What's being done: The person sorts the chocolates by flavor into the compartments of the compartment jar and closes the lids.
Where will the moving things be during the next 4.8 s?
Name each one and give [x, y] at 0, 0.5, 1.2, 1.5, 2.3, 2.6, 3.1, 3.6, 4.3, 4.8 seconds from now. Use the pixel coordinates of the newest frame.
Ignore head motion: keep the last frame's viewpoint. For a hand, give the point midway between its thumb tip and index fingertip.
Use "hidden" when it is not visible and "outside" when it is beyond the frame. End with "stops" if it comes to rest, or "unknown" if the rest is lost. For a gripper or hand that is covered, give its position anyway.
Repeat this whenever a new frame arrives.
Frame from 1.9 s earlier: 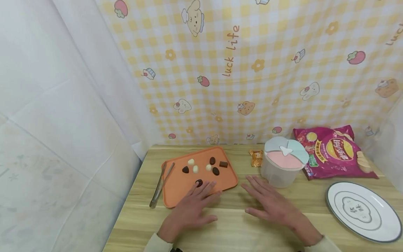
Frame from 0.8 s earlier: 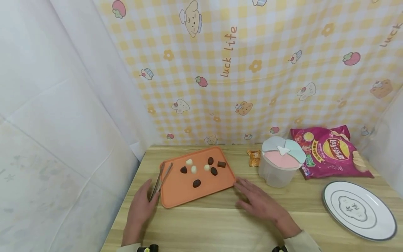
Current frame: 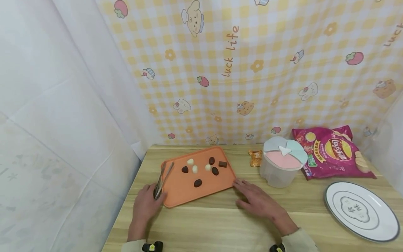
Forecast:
left hand: [158, 189] [159, 189] [160, 188] [161, 187] [162, 186] [162, 186] [163, 181] [195, 183] [253, 177] [265, 165]
right hand: [233, 193] [233, 194] [234, 198] [235, 202] [235, 211] unknown

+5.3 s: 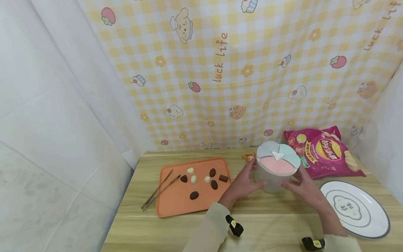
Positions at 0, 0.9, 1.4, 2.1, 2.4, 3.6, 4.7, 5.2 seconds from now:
compartment jar with pastel lids: [276, 167] [273, 178] stops
left hand: [262, 170] [255, 182] [254, 177] [262, 174] [262, 174] [260, 168] [252, 169] [209, 181]
right hand: [285, 169] [283, 181] [292, 180] [285, 180] [285, 179] [285, 174] [286, 168] [286, 168]

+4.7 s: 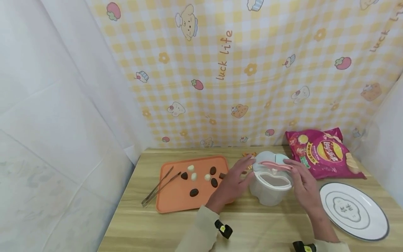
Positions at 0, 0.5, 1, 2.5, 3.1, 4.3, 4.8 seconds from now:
metal tongs: [159, 187] [159, 187] [166, 180] [164, 180] [180, 176] [202, 176] [203, 175]
left hand: [253, 168] [210, 179] [162, 187] [155, 185] [173, 181] [195, 180] [195, 180]

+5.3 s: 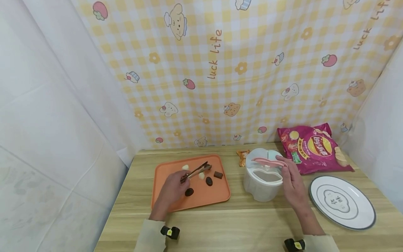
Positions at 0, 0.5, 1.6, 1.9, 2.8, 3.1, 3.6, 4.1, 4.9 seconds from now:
metal tongs: [195, 173] [197, 172] [232, 180] [240, 179] [241, 180] [234, 180] [210, 180] [204, 177] [205, 176]
oval dark chocolate: [208, 167] [212, 165] [253, 174] [260, 174] hidden hidden hidden hidden hidden
left hand: [189, 178] [190, 178] [222, 186] [230, 184] [230, 185] [222, 185] [202, 184] [195, 181] [195, 180]

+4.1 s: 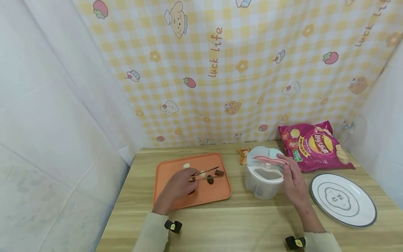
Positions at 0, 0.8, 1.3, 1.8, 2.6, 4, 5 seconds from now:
metal tongs: [205, 175] [207, 175] [207, 175] [207, 173] [220, 173] [247, 173] [232, 175]
rectangular brown chocolate: [219, 173] [220, 173] [221, 172] [222, 170] [241, 167] [267, 171] hidden
left hand: [197, 179] [196, 179] [197, 179] [197, 178] [206, 178] [232, 177] [218, 178]

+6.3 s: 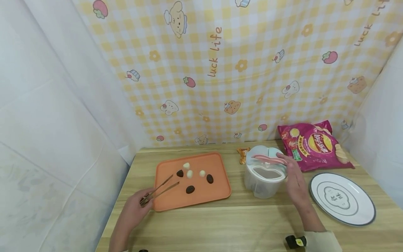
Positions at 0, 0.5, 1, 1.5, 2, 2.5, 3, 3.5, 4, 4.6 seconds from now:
left hand: [151, 196] [151, 202] [152, 203] [152, 202] [170, 192] [221, 183] [254, 184] [249, 175] [249, 165] [248, 155]
right hand: [283, 159] [283, 158] [281, 165] [280, 167] [279, 170] [279, 170] [278, 170] [274, 172] [273, 178] [263, 186]

